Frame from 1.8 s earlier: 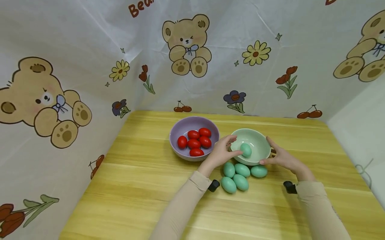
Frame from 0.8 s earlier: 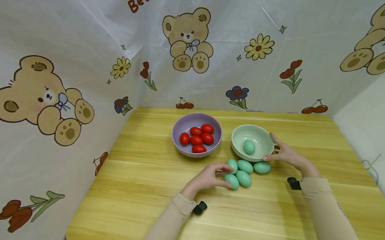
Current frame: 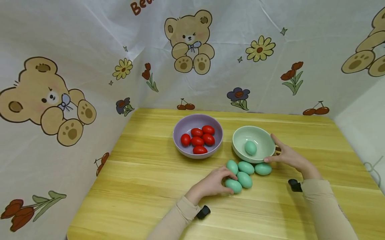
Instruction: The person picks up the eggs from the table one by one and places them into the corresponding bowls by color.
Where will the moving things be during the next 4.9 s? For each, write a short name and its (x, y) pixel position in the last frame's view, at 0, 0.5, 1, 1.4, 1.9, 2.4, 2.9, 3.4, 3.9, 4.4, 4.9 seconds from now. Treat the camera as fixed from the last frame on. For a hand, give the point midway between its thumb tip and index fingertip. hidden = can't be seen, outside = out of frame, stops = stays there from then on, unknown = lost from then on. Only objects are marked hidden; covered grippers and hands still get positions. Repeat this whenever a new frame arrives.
mint green egg: (233, 186) (233, 189) (236, 188) (243, 162) (245, 143) (246, 139) (250, 145) (251, 148) (251, 151) (250, 153) (248, 150)
left hand: (239, 188) (238, 191) (241, 190) (248, 163) (251, 143) (253, 139) (256, 145) (256, 149) (256, 152) (255, 152) (257, 147)

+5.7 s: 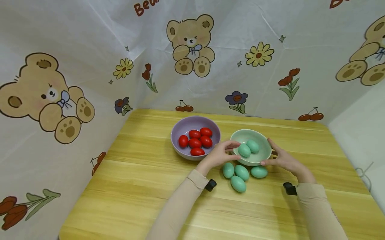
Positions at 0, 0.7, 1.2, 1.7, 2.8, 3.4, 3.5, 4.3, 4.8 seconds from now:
mint green egg: (228, 170) (228, 170) (228, 170) (228, 170) (231, 166) (234, 154) (235, 152) (243, 144) (245, 141)
left hand: (244, 151) (236, 165) (234, 169) (235, 171) (237, 167) (240, 154) (241, 151) (249, 144) (251, 140)

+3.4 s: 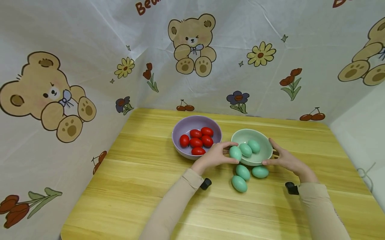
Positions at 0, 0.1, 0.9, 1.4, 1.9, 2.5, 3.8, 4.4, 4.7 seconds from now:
mint green egg: (235, 154) (236, 152) (244, 144) (246, 141) (253, 143) stops
left hand: (241, 153) (242, 151) (251, 144) (252, 140) (258, 143) (256, 151) (254, 144) (243, 150) (241, 157)

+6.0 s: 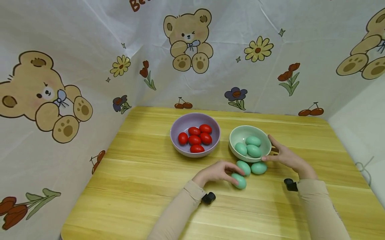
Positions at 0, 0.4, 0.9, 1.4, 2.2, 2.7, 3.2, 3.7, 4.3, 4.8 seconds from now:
mint green egg: (239, 181) (238, 183) (236, 185) (236, 184) (238, 176) (238, 155) (240, 140) (242, 130) (244, 133) (247, 138)
left hand: (245, 181) (246, 185) (244, 188) (244, 187) (245, 178) (245, 155) (247, 138) (249, 128) (252, 132) (253, 137)

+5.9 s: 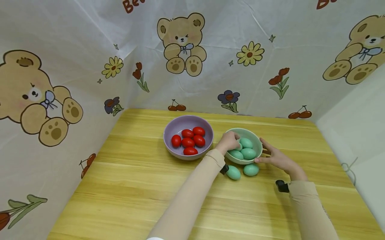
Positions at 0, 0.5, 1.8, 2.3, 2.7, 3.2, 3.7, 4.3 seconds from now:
left hand: (243, 142) (245, 139) (231, 158) (236, 166) (239, 170) (240, 172) (241, 175) (243, 176)

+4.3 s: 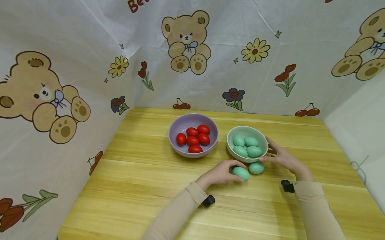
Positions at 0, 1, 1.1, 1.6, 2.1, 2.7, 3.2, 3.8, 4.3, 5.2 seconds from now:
mint green egg: (241, 174) (249, 141) (249, 142) (249, 141) (248, 142) (247, 142) stops
left hand: (249, 174) (256, 142) (255, 141) (254, 141) (254, 141) (253, 141) (252, 140) (253, 140) (245, 142) (250, 167)

